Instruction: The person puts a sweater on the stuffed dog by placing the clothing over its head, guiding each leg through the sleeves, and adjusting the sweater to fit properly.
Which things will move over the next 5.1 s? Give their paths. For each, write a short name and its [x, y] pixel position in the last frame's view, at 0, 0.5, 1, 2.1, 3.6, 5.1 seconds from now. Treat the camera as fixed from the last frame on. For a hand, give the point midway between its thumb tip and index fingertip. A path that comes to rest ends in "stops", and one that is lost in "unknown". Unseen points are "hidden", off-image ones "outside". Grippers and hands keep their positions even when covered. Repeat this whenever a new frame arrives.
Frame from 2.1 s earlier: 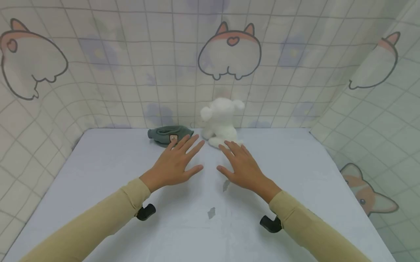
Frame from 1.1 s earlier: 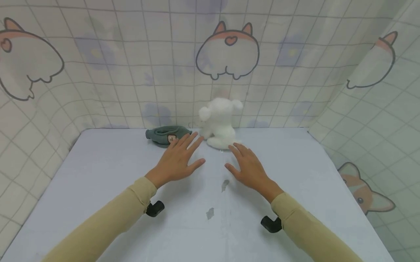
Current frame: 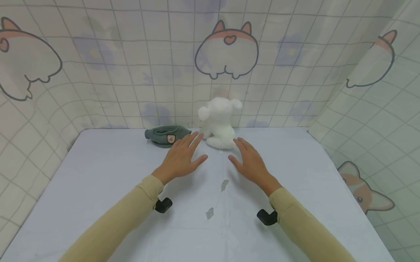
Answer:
left hand: [205, 144] [205, 144] [206, 141] [209, 136] stops
right hand: [230, 147] [232, 143] [232, 142] [230, 137] [226, 135] [230, 134]

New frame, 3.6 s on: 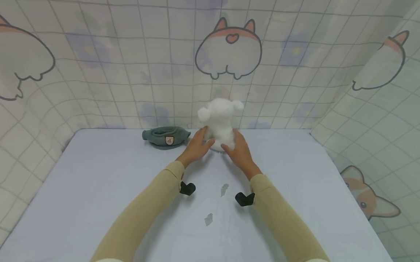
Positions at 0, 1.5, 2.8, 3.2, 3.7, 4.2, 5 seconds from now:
white stuffed dog: [220, 124] [227, 129] [228, 134] [227, 133] [225, 130] [227, 128] [222, 126]
right hand: [226, 136] [231, 135] [232, 140] [230, 138] [232, 135] [233, 129] [227, 134]

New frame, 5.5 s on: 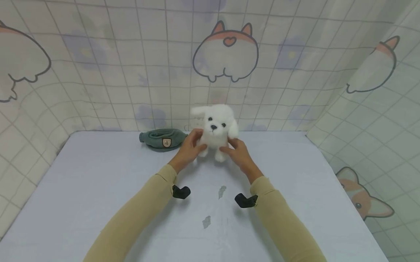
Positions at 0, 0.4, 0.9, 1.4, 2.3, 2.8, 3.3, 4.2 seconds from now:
left hand: [207, 139] [205, 138] [204, 138] [203, 138] [201, 141] [194, 144] [188, 143] [173, 141]
right hand: [222, 140] [220, 142] [219, 144] [220, 143] [222, 146] [217, 150] [208, 152] [195, 151]

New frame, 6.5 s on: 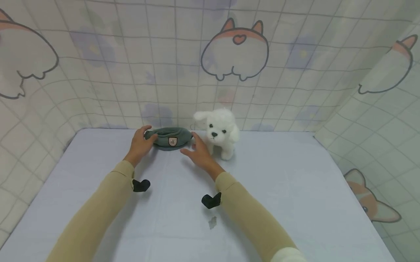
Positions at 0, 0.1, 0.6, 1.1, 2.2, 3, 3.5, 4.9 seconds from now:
green dog sweater: [169, 138] [170, 138] [175, 140] [178, 143] [178, 156] [184, 159] [187, 161] [204, 153]
left hand: [155, 130] [156, 130] [164, 131] [169, 140] [176, 145] [180, 147] [183, 148] [197, 143]
right hand: [187, 139] [187, 139] [189, 140] [191, 140] [188, 145] [195, 141] [197, 146] [215, 146]

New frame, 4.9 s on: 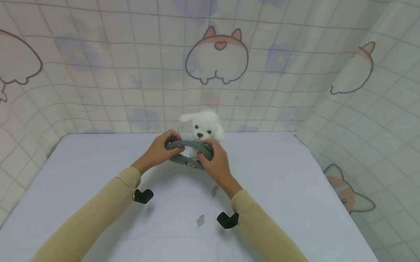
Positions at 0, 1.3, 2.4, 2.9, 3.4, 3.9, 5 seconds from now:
white stuffed dog: [205, 132] [205, 132] [204, 131] [205, 132] [206, 139] [205, 143] [207, 143]
green dog sweater: [189, 153] [198, 138] [202, 139] [205, 139] [207, 136] [206, 135] [208, 132]
left hand: [183, 145] [188, 134] [194, 125] [194, 126] [195, 130] [197, 133] [197, 134]
right hand: [201, 147] [210, 137] [212, 128] [215, 128] stops

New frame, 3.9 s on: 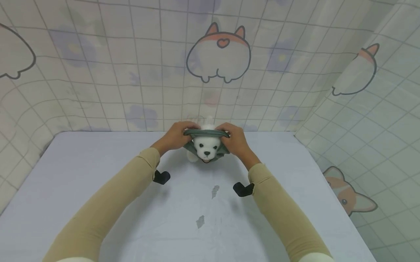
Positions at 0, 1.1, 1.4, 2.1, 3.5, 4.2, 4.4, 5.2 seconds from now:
green dog sweater: [207, 135] [208, 131] [208, 131] [196, 149] [195, 149] [195, 147] [196, 145] [201, 142]
left hand: [197, 133] [197, 133] [197, 133] [196, 135] [192, 148] [193, 152] [191, 147] [189, 136]
right hand: [217, 133] [217, 130] [216, 131] [219, 136] [214, 120] [203, 123] [207, 122] [221, 128]

